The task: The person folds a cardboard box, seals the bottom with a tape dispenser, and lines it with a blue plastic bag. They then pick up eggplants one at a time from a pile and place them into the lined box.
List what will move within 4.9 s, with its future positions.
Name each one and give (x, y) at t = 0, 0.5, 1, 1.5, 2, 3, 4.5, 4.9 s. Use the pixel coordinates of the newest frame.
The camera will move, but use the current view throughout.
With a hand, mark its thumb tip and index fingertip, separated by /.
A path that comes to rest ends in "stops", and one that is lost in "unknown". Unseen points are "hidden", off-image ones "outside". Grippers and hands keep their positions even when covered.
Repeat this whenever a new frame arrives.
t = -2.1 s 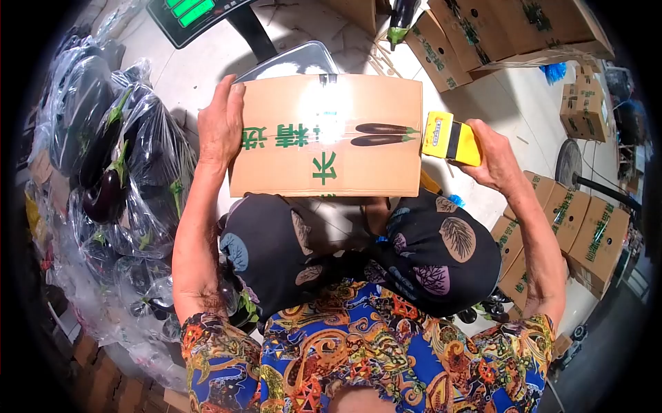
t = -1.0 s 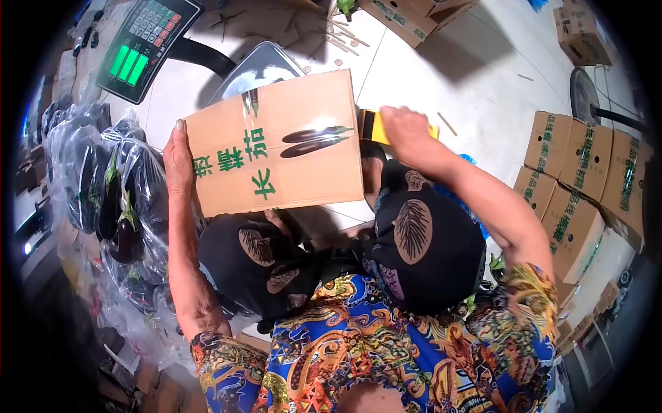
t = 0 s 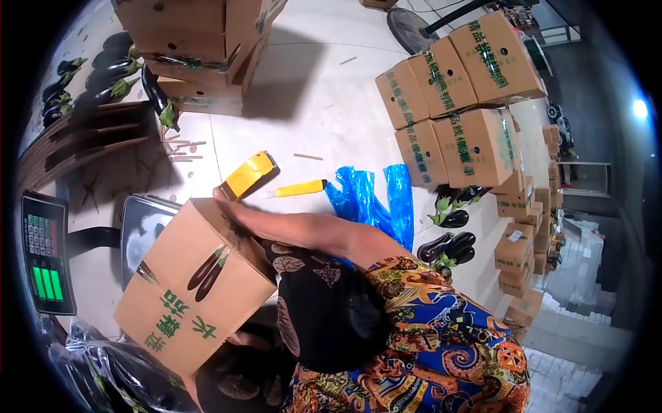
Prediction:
sealed cardboard box with eggplant-print tape: (194, 284) (197, 177) (554, 180) (562, 167) (553, 161) (534, 156) stops
foldable empty cardboard box: (88, 122) (88, 122) (88, 122) (88, 122) (88, 122) (88, 122) (43, 122) (44, 123)
left hand: (112, 311)/(116, 287) (86, 266)/(97, 234) (535, 125)/(517, 125) (530, 178)/(509, 165) (509, 174)/(501, 169) (162, 371)/(158, 354) (202, 343)/(204, 334) (143, 341)/(140, 326)
right hand: (212, 189)/(204, 209) (300, 96)/(271, 118) (560, 177)/(544, 162) (565, 185)/(546, 171) (540, 179)/(529, 160) (196, 197)/(200, 191) (66, 99)/(75, 85) unknown

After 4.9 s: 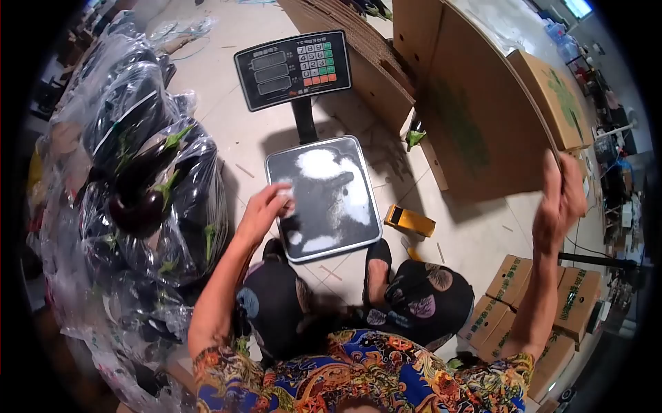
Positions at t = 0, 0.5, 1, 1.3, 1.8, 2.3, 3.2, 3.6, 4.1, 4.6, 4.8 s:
foldable empty cardboard box: (476, 103) (539, 241) outside (294, 403) (300, 365) (298, 305) (241, 308) (257, 301) (244, 317) (213, 276) (225, 272)
left hand: (285, 196)/(290, 189) (372, 179)/(371, 145) (201, 178)/(245, 107) (252, 126)/(243, 105) (259, 138)/(251, 105) (232, 194)/(235, 151) (236, 179)/(240, 141) (283, 182)/(276, 143) (271, 197)/(283, 165) (189, 233)/(229, 197) (231, 211)/(227, 166)
right hand: (554, 158)/(550, 159) (561, 412)/(566, 397) outside (400, 351)/(403, 345) (347, 296)/(348, 255) (437, 207)/(443, 197) (275, 250)/(249, 228) (269, 258)/(255, 247) (255, 211)/(252, 189) (307, 226)/(284, 199) (304, 227)/(285, 199)

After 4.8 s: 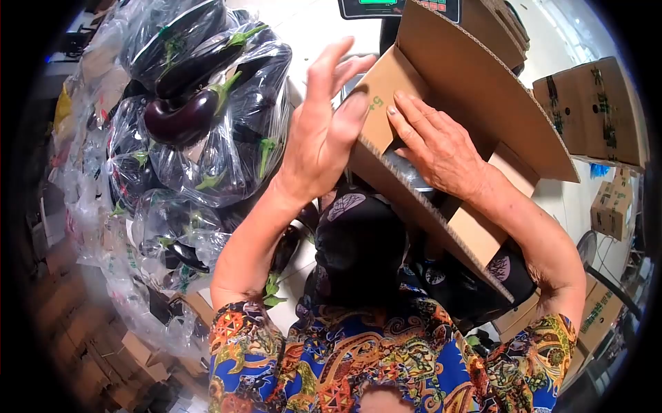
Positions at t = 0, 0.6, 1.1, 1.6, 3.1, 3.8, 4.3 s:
yellow tape dispenser: hidden hidden hidden hidden (494, 192) (605, 201) (504, 151)
foldable empty cardboard box: (455, 160) (434, 174) (419, 163) (430, 157) (445, 175) (449, 168) (430, 170)
left hand: (362, 95)/(349, 46) (361, 76)/(352, 59) (346, 35)/(370, 32) (398, 65)/(403, 59) (412, 67)/(405, 70) (403, 68)/(402, 67) (400, 63)/(392, 50)
right hand: (405, 151)/(395, 112) (474, 212)/(500, 131) (452, 182)/(460, 133) (473, 166)/(488, 119) (476, 189)/(484, 172) (590, 231)/(603, 180) (490, 197)/(520, 147)

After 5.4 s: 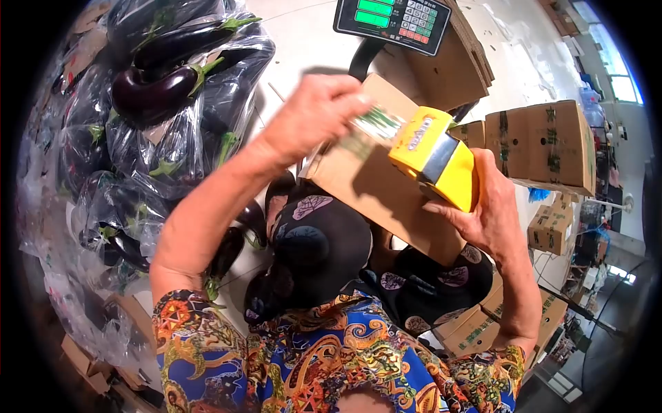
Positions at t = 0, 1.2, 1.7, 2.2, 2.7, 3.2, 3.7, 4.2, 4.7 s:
yellow tape dispenser: (437, 157) (417, 149) (414, 144) (408, 140) (483, 226) (465, 231) (437, 235) (420, 216) (442, 222)
foldable empty cardboard box: (388, 170) (384, 173) (379, 161) (391, 174) (397, 166) (402, 172) (405, 174) (409, 174) (407, 170)
left hand: (374, 100)/(370, 116) (327, 124)/(323, 128) (368, 62)/(389, 75) (405, 93)/(395, 65) (379, 77)/(382, 69) (390, 75)/(385, 67) (398, 75)/(387, 66) stops
right hand: (428, 206)/(465, 159) (421, 183)/(447, 151) (424, 181)/(445, 147) (427, 177)/(447, 146) (489, 254)/(510, 234) (463, 250)/(482, 234) (446, 256)/(458, 245) (425, 223)/(427, 217) (449, 194)/(457, 190)

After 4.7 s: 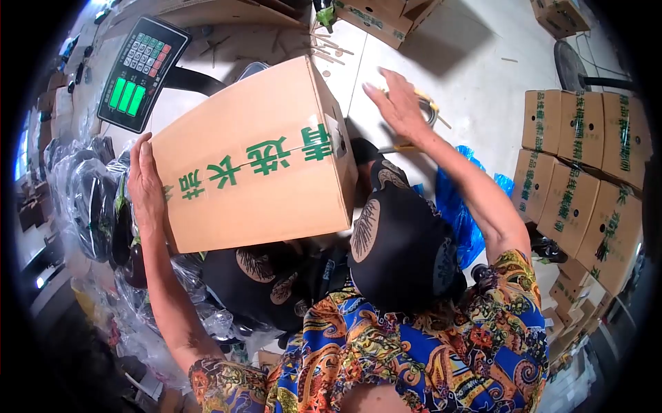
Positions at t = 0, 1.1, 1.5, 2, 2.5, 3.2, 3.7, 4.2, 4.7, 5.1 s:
foldable empty cardboard box: (251, 160) (243, 182) (283, 179) (300, 164) (296, 174) (291, 185) (291, 184) (283, 208) stops
blue plastic bag: hidden hidden hidden hidden hidden (488, 213) (480, 209) (510, 218) (541, 243) (386, 106)
left hand: (144, 144)/(148, 134) (122, 197)/(139, 175) (191, 195)/(192, 180) (200, 190)/(205, 188) (225, 186)/(231, 181) (356, 309)/(349, 271) (360, 305)/(347, 266) (393, 307)/(399, 278) (461, 284)/(466, 268) (256, 188)/(249, 178)
right hand: (366, 90)/(383, 69) (247, 262)/(224, 236) (251, 213)/(236, 161) (322, 89)/(336, 90) (317, 104)/(316, 93) (482, 224)/(489, 226) (472, 236)/(476, 239) (519, 216)/(507, 211) (638, 263)/(639, 235) (621, 124)/(615, 129)

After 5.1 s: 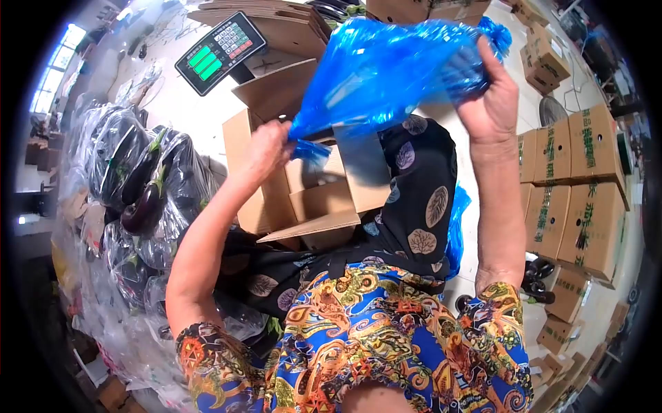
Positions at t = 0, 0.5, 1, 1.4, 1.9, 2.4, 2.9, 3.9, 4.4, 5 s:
blue plastic bag: (388, 74) (328, 127) (279, 133) (298, 119) (307, 108) (304, 101) (293, 102) (300, 99) (294, 87) (300, 97)
left hand: (289, 147)/(287, 138) (293, 90)/(305, 98) (322, 99)/(319, 99) (322, 136)/(322, 131) (259, 95)/(265, 91) (194, 101)/(201, 96) (192, 97)/(195, 94) (193, 96)/(198, 94) (210, 70)/(191, 58) (223, 183)/(223, 179)
right hand: (481, 45)/(476, 46) (372, 152)/(370, 106) (374, 129)/(365, 119) (355, 95)/(345, 89) (384, 92)/(370, 84) (395, 59)/(383, 62) (381, 55)/(384, 65) (420, 42)/(410, 43) (388, 32)/(390, 44) (392, 46)/(394, 52)

